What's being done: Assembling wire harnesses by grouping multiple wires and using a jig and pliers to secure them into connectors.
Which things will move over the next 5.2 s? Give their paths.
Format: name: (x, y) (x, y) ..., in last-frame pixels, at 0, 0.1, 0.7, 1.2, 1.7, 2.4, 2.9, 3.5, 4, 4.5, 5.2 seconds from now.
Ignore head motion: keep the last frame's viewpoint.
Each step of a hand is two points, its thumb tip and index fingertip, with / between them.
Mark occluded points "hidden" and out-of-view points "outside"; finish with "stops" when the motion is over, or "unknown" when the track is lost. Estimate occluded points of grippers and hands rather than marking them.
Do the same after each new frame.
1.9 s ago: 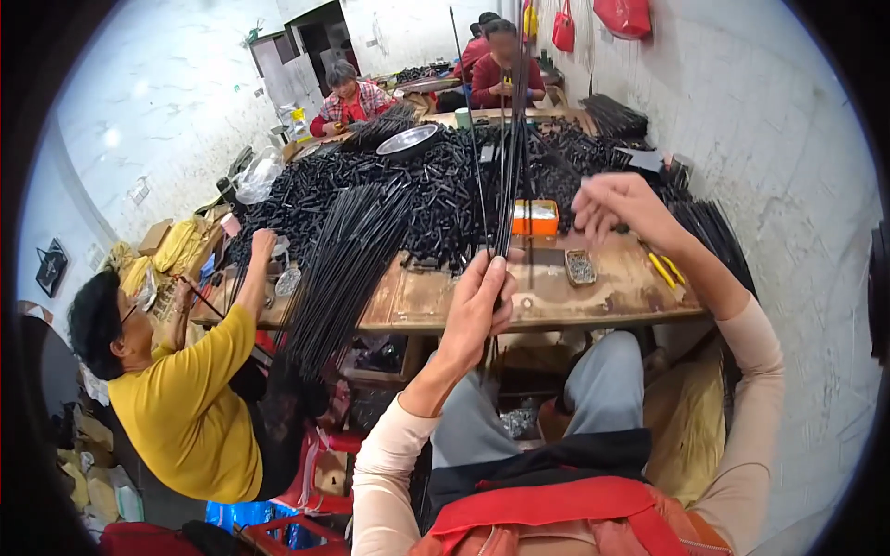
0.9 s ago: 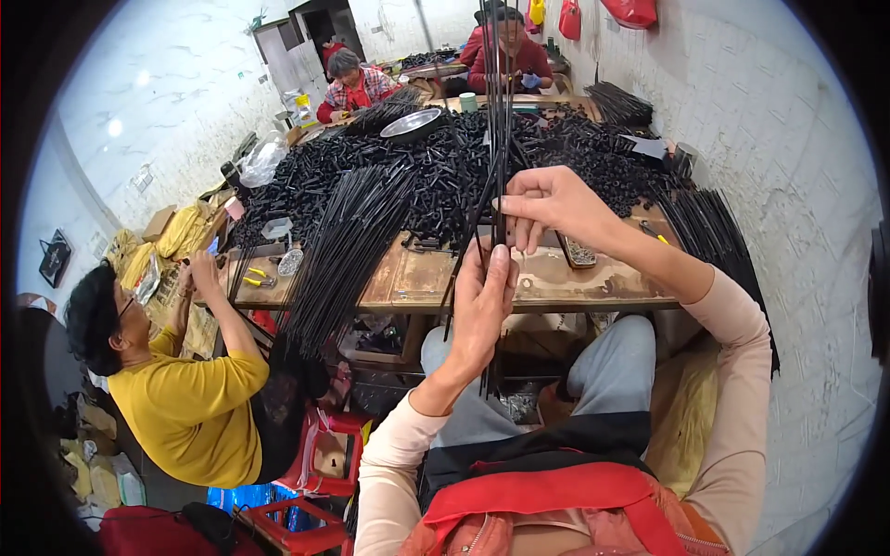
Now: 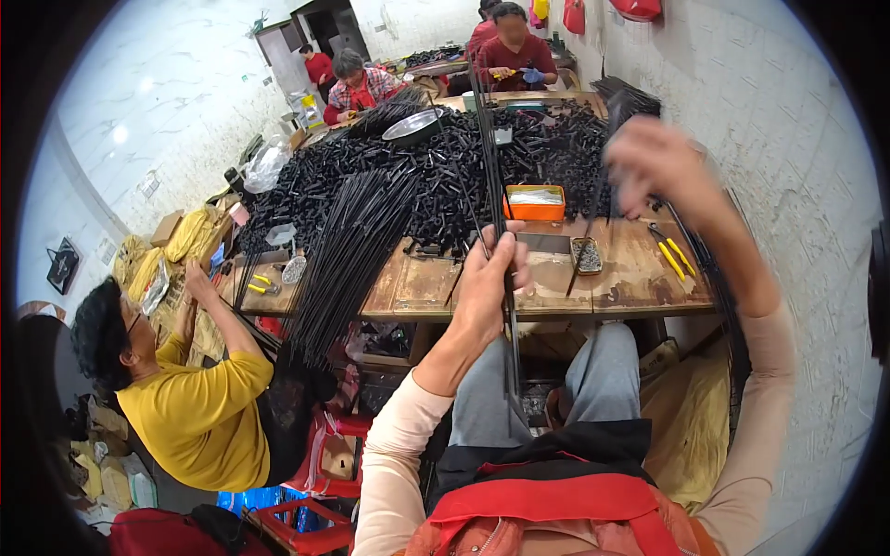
bundle of long black rods: (501, 236) (514, 250) (483, 236) (517, 260) (520, 286) (528, 290) (528, 297) (535, 293) (553, 270) (522, 287) (574, 286)
single hinged black rod: hidden hidden hidden hidden hidden hidden hidden (660, 240) (684, 194) (642, 175) hidden
left hand: (508, 235)/(522, 229) (520, 244)/(532, 237) (489, 247)/(499, 242) (526, 301)/(544, 284) (524, 297)/(548, 292) (530, 295)/(550, 291) (535, 302)/(552, 298) (529, 298)/(557, 292) (555, 302)/(572, 292) (541, 315)/(549, 296) (575, 296)/(592, 289)
right hand: (619, 148)/(621, 165) (559, 205)/(565, 218) (498, 213)/(511, 227) (504, 113)/(485, 132) (500, 170)/(474, 191) (526, 206)/(498, 205) (544, 260)/(515, 260) (663, 216)/(648, 253) (683, 173)/(660, 179) (639, 180)/(627, 163) (650, 164)/(614, 165)

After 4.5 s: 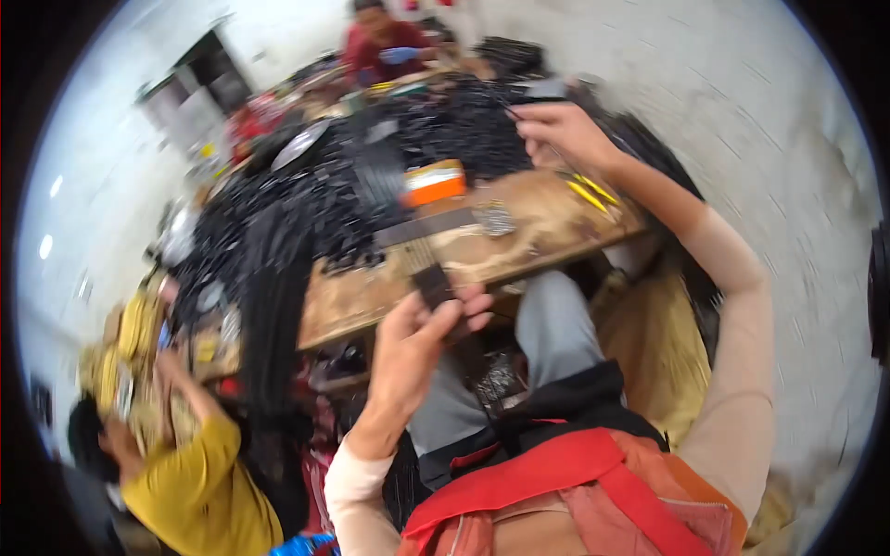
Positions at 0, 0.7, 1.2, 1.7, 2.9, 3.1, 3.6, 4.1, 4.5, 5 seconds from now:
bundle of long black rods: (428, 275) (483, 258) (463, 250) (441, 258) (442, 245) (439, 248) (437, 239) (432, 239) (427, 231) (435, 259)
thin silver wire: hidden hidden hidden hidden hidden hidden hidden hidden (447, 168) (445, 213)
left hand: (454, 299)/(462, 276) (484, 269)/(506, 255) (451, 236)/(483, 237) (403, 217)/(430, 215) (451, 275)/(452, 250) (452, 283)/(454, 254) (470, 274)/(468, 237) (467, 293)/(469, 248) (454, 271)/(449, 227) (433, 234)/(436, 216)
right hand: (533, 128)/(518, 115) (537, 109)/(502, 122) (431, 190)/(414, 188) (459, 324)/(450, 318) (514, 236)/(521, 197) (490, 221)/(487, 185) (479, 211)/(472, 203) (445, 175)/(449, 172) (451, 168)/(450, 169) (489, 220)/(446, 202)

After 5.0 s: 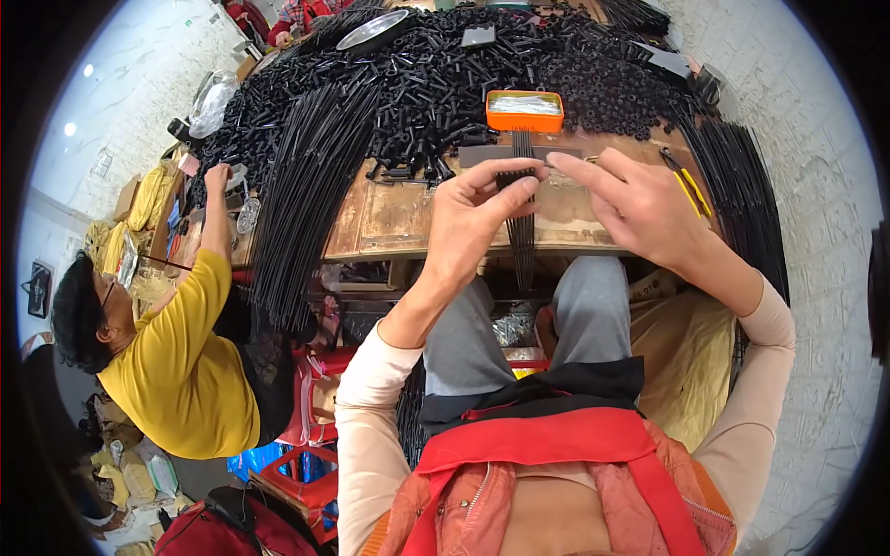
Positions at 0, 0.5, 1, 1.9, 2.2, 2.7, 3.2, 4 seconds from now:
bundle of long black rods: (520, 215) (520, 218) (519, 218) (517, 218) (521, 214) (523, 213) (521, 234) (520, 232)
thin silver wire: (551, 165) (543, 164) (548, 172) (521, 180) (523, 200) (537, 274) (513, 322) (496, 330)
left hand: (527, 185)/(536, 164) (524, 174)/(533, 162) (524, 184)/(532, 166) (523, 222)/(523, 180) (523, 267)/(531, 216) (523, 271)/(549, 217) (511, 251)/(542, 216) (504, 248)/(544, 216)
right hand: (598, 192)/(560, 155) (597, 204)/(548, 158) (605, 192)/(583, 166) (580, 175)/(561, 150) (572, 149)/(573, 145) (525, 107)/(525, 105) (551, 144)/(540, 135) (549, 146)/(537, 136)

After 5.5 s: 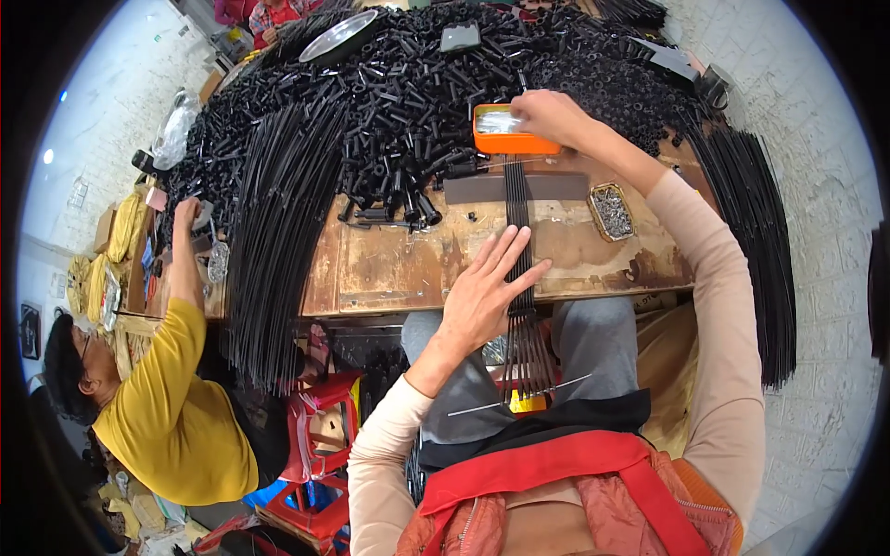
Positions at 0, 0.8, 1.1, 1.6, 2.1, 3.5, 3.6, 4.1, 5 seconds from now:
bundle of long black rods: (520, 278) (522, 325) (521, 325) hidden hidden (585, 306) (624, 296) (580, 341) (545, 320)
thin silver wire: (521, 398) (498, 485) (496, 488) hidden hidden hidden hidden hidden hidden
thin silver wire: (515, 118) (513, 176) (511, 178) (510, 177) (511, 177) hidden hidden hidden hidden
right hand: (518, 115)/(515, 106) (559, 174)/(540, 164) (554, 176)/(537, 168) (552, 174)/(537, 166) (552, 167)/(546, 159) (660, 309)/(677, 249) (599, 314)/(602, 269) (591, 325)/(569, 343) (535, 313)/(537, 321)

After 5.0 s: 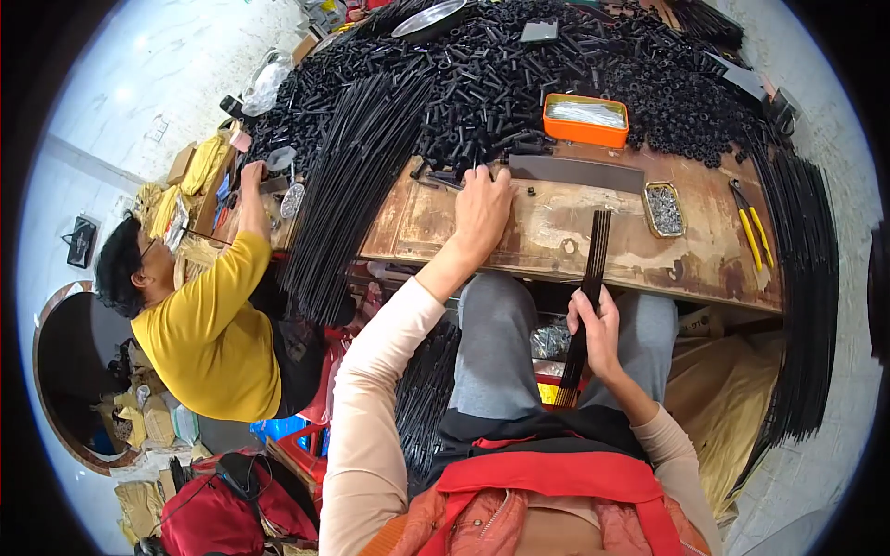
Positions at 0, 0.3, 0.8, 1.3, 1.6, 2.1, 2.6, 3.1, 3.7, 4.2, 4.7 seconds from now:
bundle of long black rods: (587, 303) (589, 304) (583, 301) (581, 298) (583, 310) (561, 416) (562, 400) (561, 397) stops
black plastic sleeve: hidden hidden hidden hidden (455, 176) (479, 217) (510, 272) (523, 303) (526, 302) (530, 304) (528, 309)
black plastic cap connector: hidden hidden hidden hidden (449, 163) (605, 365) (487, 289) (482, 312) (487, 309) (492, 310) (478, 317)
left hand: (513, 189)/(503, 179) (442, 214)/(446, 185) (425, 200)/(426, 181) (447, 152)/(448, 149) (457, 171)/(454, 159) (624, 367)/(637, 340) (515, 279)/(516, 275) (515, 306)/(524, 305) (519, 307)/(527, 302) (524, 310)/(529, 305) (513, 309)/(523, 308)
right hand: (579, 294)/(580, 303) (579, 295)/(580, 302) (572, 296)/(573, 304) (570, 294)/(569, 299) (572, 305)/(572, 310) (548, 349)/(544, 340) (549, 368)/(546, 358) (551, 365)/(547, 360) (549, 364)/(547, 359) (547, 364)/(545, 359) (542, 358)/(544, 348)

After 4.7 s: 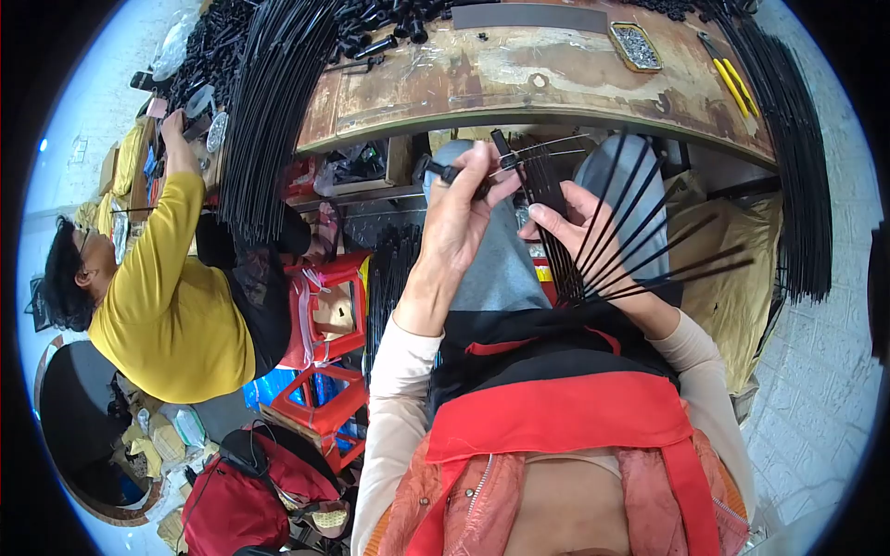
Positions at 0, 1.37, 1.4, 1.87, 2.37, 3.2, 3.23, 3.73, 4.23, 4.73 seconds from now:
thin silver wire: (542, 154) (557, 161) stops
thin silver wire: (542, 143) (558, 149) (560, 149) (554, 155) (561, 150) stops
black plastic sleeve: (503, 150) (530, 154) stops
black plastic cap connector: (444, 171) (472, 176) (472, 177) (477, 188) (508, 106) (515, 108) (516, 108) (516, 112) (514, 117) (515, 121)
left hand: (485, 151)/(496, 152) (529, 175)/(523, 151) (528, 176)/(524, 153) (529, 182)/(535, 169) (549, 101)/(568, 103) (526, 129)/(518, 115) (526, 129)/(516, 115) (522, 131)/(522, 111) (515, 155)/(497, 123) (504, 164)/(496, 151)
right hand: (532, 209)/(530, 200) (558, 202)/(542, 196) (558, 203)/(542, 197) (562, 209)/(541, 200) (562, 206)/(537, 181) stops

